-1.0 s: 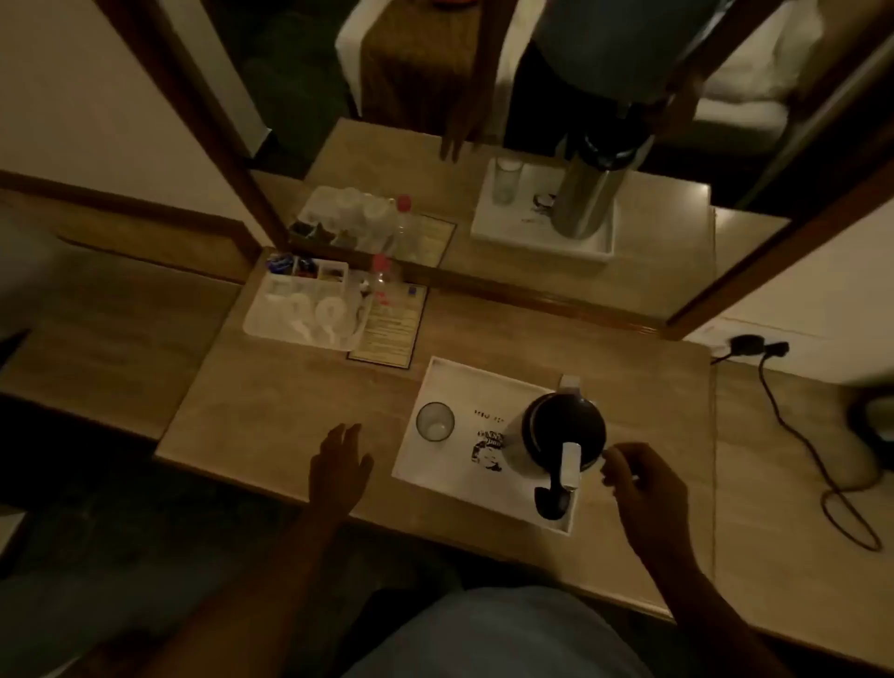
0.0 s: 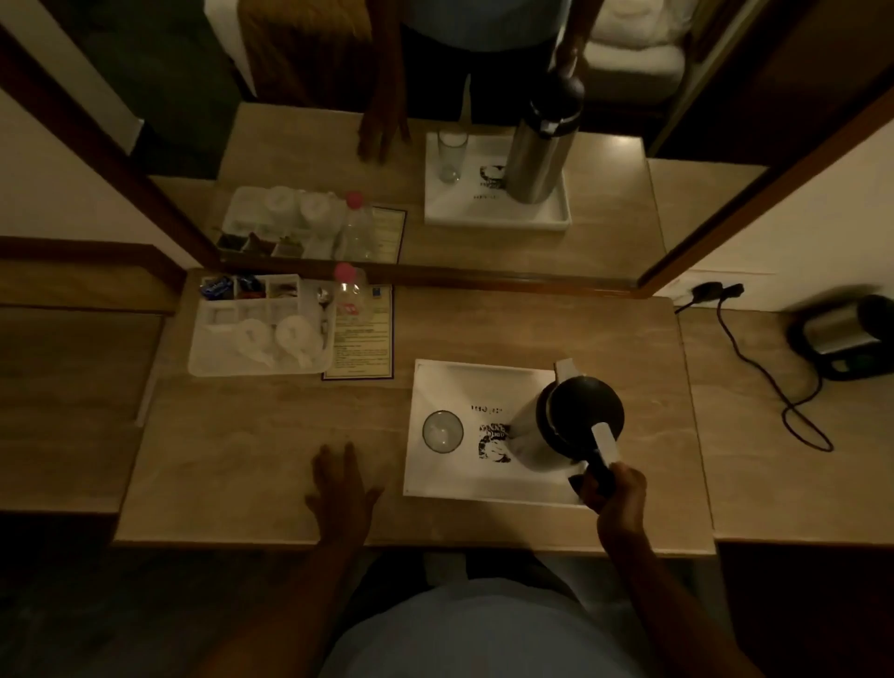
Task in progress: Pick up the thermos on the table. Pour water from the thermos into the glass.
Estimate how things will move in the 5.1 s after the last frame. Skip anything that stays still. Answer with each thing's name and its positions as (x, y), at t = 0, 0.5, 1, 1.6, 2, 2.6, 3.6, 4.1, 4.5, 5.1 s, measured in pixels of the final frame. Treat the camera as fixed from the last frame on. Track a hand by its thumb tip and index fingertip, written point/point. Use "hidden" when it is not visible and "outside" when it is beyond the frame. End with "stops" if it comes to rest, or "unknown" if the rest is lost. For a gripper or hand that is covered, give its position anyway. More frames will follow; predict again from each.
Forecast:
steel thermos with black lid: (566, 425) (544, 451) (515, 453) stops
right hand: (601, 467)/(590, 488) (592, 473)/(606, 505) (553, 437)/(580, 474) (542, 429)/(556, 466) (534, 426)/(550, 464) (537, 426)/(554, 463) (529, 426)/(551, 458) (526, 425)/(550, 455) (524, 421)/(549, 450) (520, 421)/(544, 452)

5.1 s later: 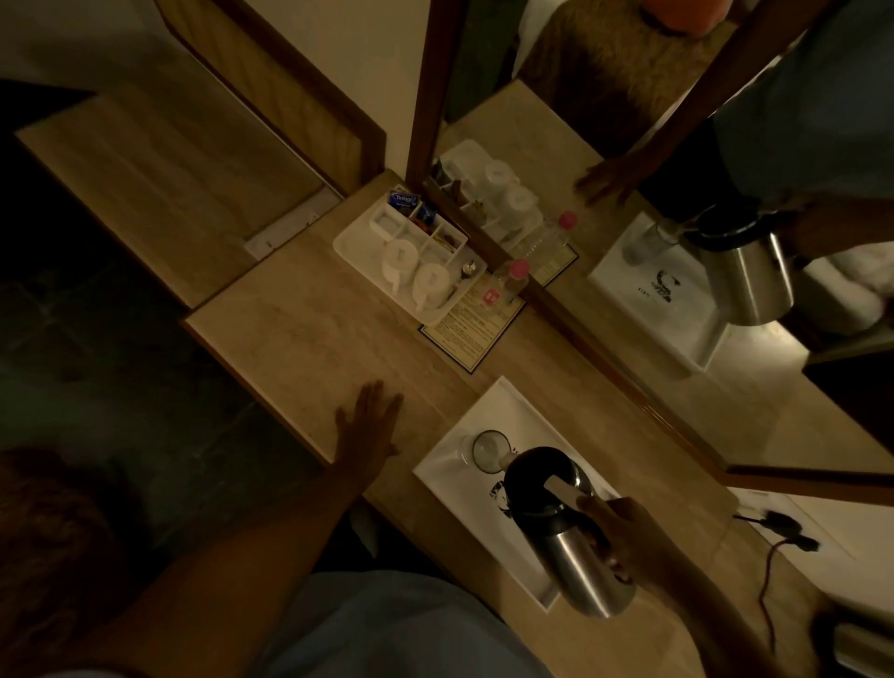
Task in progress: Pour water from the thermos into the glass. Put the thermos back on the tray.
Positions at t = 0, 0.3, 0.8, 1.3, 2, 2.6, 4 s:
steel thermos with black lid: (564, 528) (563, 526) (564, 525) (563, 523) (561, 523) (557, 528) (590, 527)
right hand: (582, 500)/(587, 543) (579, 493)/(585, 540) (576, 488)/(580, 534) (575, 487)/(576, 532) (575, 486)/(579, 534) (589, 507)/(578, 559) (594, 591)/(579, 601)

